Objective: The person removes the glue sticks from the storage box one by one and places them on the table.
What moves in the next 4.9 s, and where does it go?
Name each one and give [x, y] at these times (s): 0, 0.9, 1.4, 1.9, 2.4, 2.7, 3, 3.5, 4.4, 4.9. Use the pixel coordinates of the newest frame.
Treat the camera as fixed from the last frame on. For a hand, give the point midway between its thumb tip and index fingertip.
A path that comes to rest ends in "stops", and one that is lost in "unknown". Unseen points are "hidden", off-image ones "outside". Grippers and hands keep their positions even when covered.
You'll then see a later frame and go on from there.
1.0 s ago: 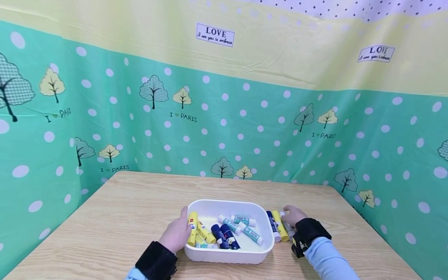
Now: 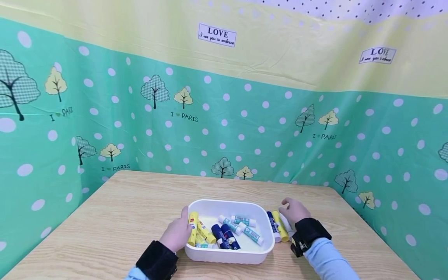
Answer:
dark blue glue stick: [230, 237] [230, 237] [230, 237] [230, 237] [230, 237] [231, 236] [232, 235] [233, 237] [235, 230] [239, 220]
right hand: [280, 209] [239, 194] [225, 203] [222, 222] [222, 232] [222, 236] [223, 238] [224, 238] [222, 231] [228, 218]

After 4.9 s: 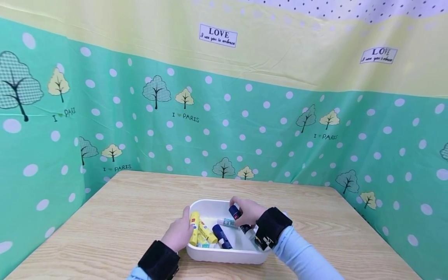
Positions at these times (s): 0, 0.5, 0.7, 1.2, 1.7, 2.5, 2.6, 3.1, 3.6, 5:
dark blue glue stick: [241, 220] [254, 207] [261, 203] [281, 203] [292, 210] [296, 222] [296, 222] [296, 222] [295, 223] hidden
right hand: [230, 219] [243, 203] [251, 198] [272, 196] [286, 204] [293, 217] [293, 218] [293, 218] [293, 216] [241, 190]

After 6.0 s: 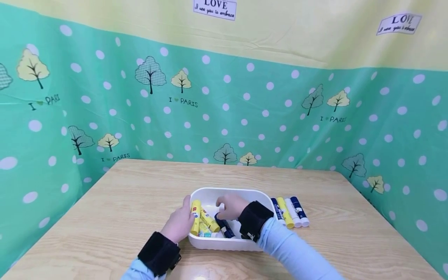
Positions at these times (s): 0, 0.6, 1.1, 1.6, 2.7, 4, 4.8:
dark blue glue stick: [225, 226] [227, 224] [227, 224] [227, 224] [232, 211] [285, 193] [307, 202]
right hand: [214, 214] [216, 225] [217, 225] [217, 224] [220, 208] [275, 186] [300, 195]

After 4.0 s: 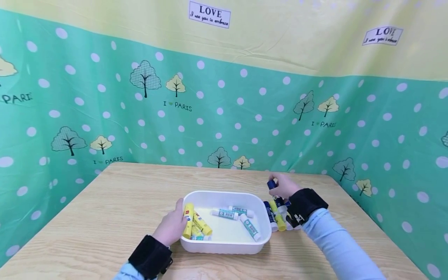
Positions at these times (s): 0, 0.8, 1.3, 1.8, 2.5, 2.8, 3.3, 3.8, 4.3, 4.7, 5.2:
dark blue glue stick: [277, 196] [299, 205] [300, 209] [298, 211] stops
right hand: [268, 189] [292, 198] [294, 203] [293, 205] [295, 204] [296, 204] [296, 203] [297, 198] [269, 187] [243, 182] [208, 194]

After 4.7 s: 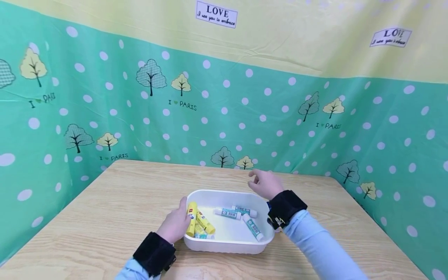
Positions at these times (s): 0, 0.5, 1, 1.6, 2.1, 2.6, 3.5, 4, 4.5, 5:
yellow glue stick: [205, 223] [205, 223] [205, 223] [210, 221] [212, 222] [214, 222] [231, 204] [260, 196] [291, 200] [309, 205]
right hand: [246, 181] [211, 192] [199, 212] [199, 216] [200, 217] [203, 217] [220, 199] [251, 189] [284, 190] [304, 197]

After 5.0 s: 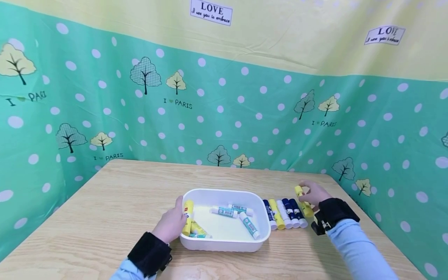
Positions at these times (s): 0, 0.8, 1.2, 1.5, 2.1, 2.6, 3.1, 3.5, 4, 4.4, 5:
yellow glue stick: [305, 202] [308, 210] [306, 211] stops
right hand: [300, 195] [305, 204] [304, 205] [304, 207] [305, 208] [304, 208] [301, 197] [274, 185] [222, 187] [192, 202] [184, 212]

